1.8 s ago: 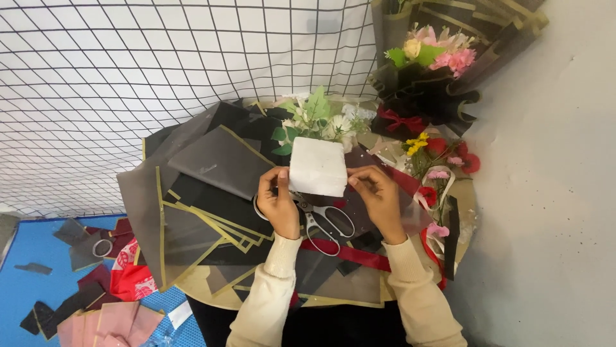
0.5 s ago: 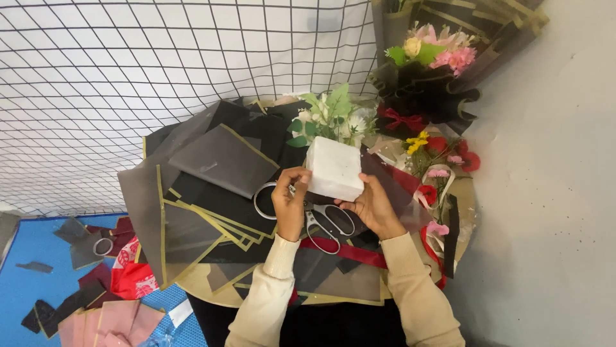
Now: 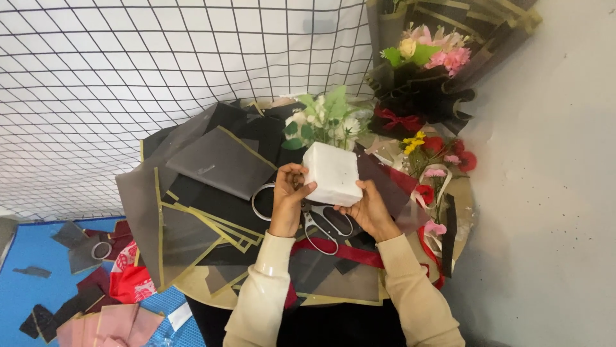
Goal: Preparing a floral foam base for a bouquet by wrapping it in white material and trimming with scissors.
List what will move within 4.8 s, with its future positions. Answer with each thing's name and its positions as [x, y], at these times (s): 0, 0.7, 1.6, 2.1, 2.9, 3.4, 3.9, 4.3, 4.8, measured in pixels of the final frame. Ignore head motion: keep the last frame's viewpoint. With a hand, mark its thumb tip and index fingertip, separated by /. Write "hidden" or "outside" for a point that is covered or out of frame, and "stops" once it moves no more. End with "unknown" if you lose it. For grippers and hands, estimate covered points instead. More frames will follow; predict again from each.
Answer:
silver scissors: [319, 222] [319, 222] [319, 222] [319, 222] [319, 222] [319, 222] [308, 222] [336, 168] [364, 140]
roll of clear tape: [268, 202] [268, 202] [268, 202] [268, 202] [268, 202] [271, 203] [289, 197] [314, 164] [344, 174]
left hand: [318, 182]/[301, 169] [325, 182]/[314, 175] [345, 191]/[307, 172] [345, 194]/[308, 168] [305, 172]/[304, 171] [266, 205]/[253, 194] [283, 184]/[277, 171] [309, 164]/[300, 155] [338, 189]/[341, 177]
right hand: [357, 181]/[341, 183] [360, 178]/[344, 182] [351, 179]/[340, 182] [350, 177]/[339, 181] [355, 169]/[342, 176] [328, 213]/[332, 210] [330, 232]/[325, 207] [323, 177]/[347, 151] [343, 169]/[359, 148]

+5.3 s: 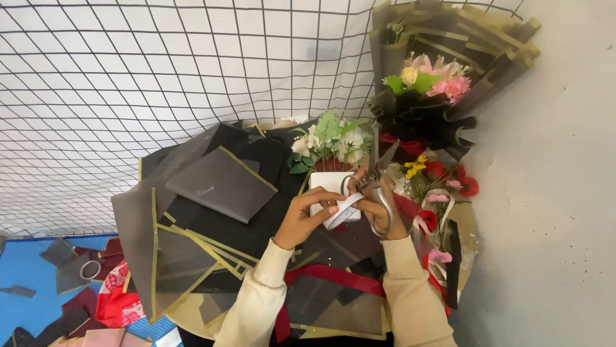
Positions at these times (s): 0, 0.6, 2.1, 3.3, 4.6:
silver scissors: [372, 183] [362, 189] [340, 209] [348, 211] [292, 244]
roll of clear tape: [343, 211] [341, 216] [305, 245] [299, 208] [262, 241]
left hand: [338, 208]/[343, 198] [335, 205]/[338, 206] [326, 183]/[323, 176] [305, 171]/[289, 134] [294, 158]/[280, 134]
right hand: [349, 201]/[357, 175] [341, 205]/[347, 180] [309, 229]/[315, 207] [336, 245]/[339, 203] [301, 261]/[301, 235]

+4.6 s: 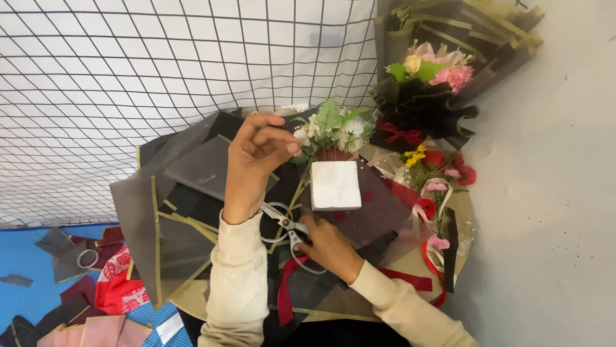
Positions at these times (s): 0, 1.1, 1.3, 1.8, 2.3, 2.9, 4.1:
white foam block with artificial flowers: [335, 183] [335, 183] [335, 183] [335, 183] [337, 176] [333, 167] [338, 163]
silver scissors: [293, 231] [301, 244] stops
left hand: [296, 146]/[282, 121] [292, 180]/[283, 166] [296, 179]/[295, 167] [298, 190]/[299, 187] [309, 197]/[308, 193] [297, 173]/[296, 169] [306, 161]/[302, 156]
right hand: [301, 248]/[300, 222] [357, 203]/[354, 199] [362, 198]/[360, 196] [366, 203]/[363, 201] [373, 208]/[372, 212] [362, 193]/[367, 196] [369, 182]/[372, 189]

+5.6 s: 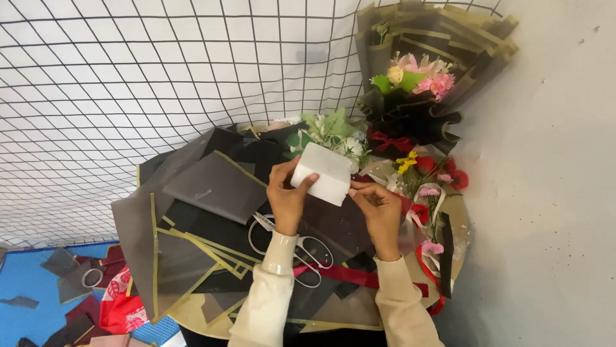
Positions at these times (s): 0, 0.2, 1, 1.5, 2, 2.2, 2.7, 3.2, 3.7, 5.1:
silver scissors: [300, 253] [300, 253] [300, 253] [300, 253] [300, 253] [300, 253] [300, 253] [291, 249] [353, 204] [349, 194]
roll of clear tape: [264, 236] [264, 236] [264, 236] [264, 236] [264, 236] [264, 236] [264, 236] [268, 238] [266, 206] [330, 179]
left hand: [319, 175]/[299, 157] [308, 170]/[300, 156] [301, 176]/[291, 158] [304, 177]/[298, 161] [301, 175]/[290, 159] [298, 174]/[277, 160] [317, 194]/[296, 168] [279, 217]/[278, 211] [281, 176]/[277, 178] [323, 187]/[324, 183]
right hand: [349, 190]/[353, 195] [351, 191]/[355, 195] [337, 188]/[342, 188] [344, 182]/[350, 187] [337, 182]/[343, 174] [343, 183]/[348, 166] [339, 185]/[346, 168] [299, 268]/[299, 244] [344, 221]/[357, 193] [318, 194]/[353, 178]

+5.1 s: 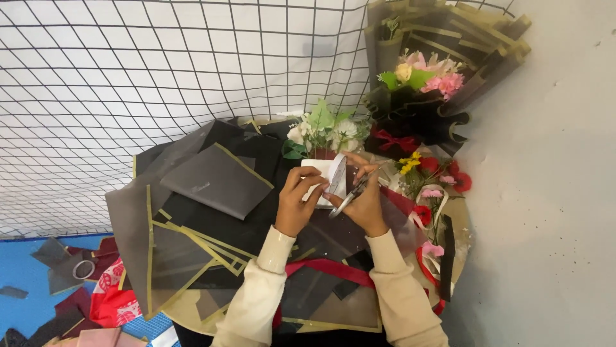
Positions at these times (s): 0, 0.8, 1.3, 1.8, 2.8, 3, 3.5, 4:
silver scissors: [354, 193] [375, 181] [360, 178] [350, 175] [326, 226] [316, 221] [320, 223] [309, 234]
roll of clear tape: [336, 176] [337, 193] [338, 180] [334, 190] [276, 237] [272, 233] [283, 236] [266, 231]
left hand: [326, 185]/[327, 181] [340, 166]/[343, 168] [308, 163]/[316, 172] [308, 162]/[307, 158] [288, 168]/[278, 148] [288, 164]/[277, 146] [289, 159]/[279, 143] [294, 156]/[283, 144]
right hand: [320, 192]/[357, 177] [339, 181]/[367, 176] [343, 180]/[357, 174] [344, 193]/[350, 176] [338, 260]/[314, 224] [323, 256]/[310, 217] [322, 249]/[316, 221] [322, 230]/[315, 222]

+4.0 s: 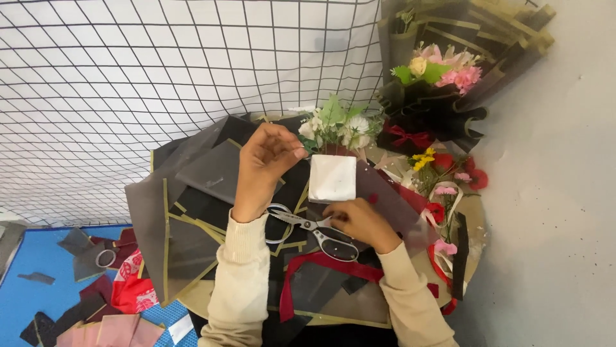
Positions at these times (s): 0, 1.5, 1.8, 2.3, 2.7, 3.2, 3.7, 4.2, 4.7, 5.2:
white foam block with artificial flowers: [332, 176] [332, 176] [333, 177] [321, 158] [316, 159] [318, 159] [318, 159] [317, 160] [314, 164] [321, 163]
left hand: [303, 150]/[292, 138] [298, 185]/[299, 182] [303, 195]/[306, 195] [294, 174]/[296, 174] [290, 168]/[291, 165] [290, 167]/[290, 165] [291, 167]/[291, 164] [291, 167]/[291, 165] [293, 166]/[293, 165] [297, 164]/[293, 166]
right hand: [331, 224]/[324, 216] [364, 209]/[365, 205] [365, 209]/[365, 208] [359, 193]/[368, 198] [356, 186]/[365, 189] stops

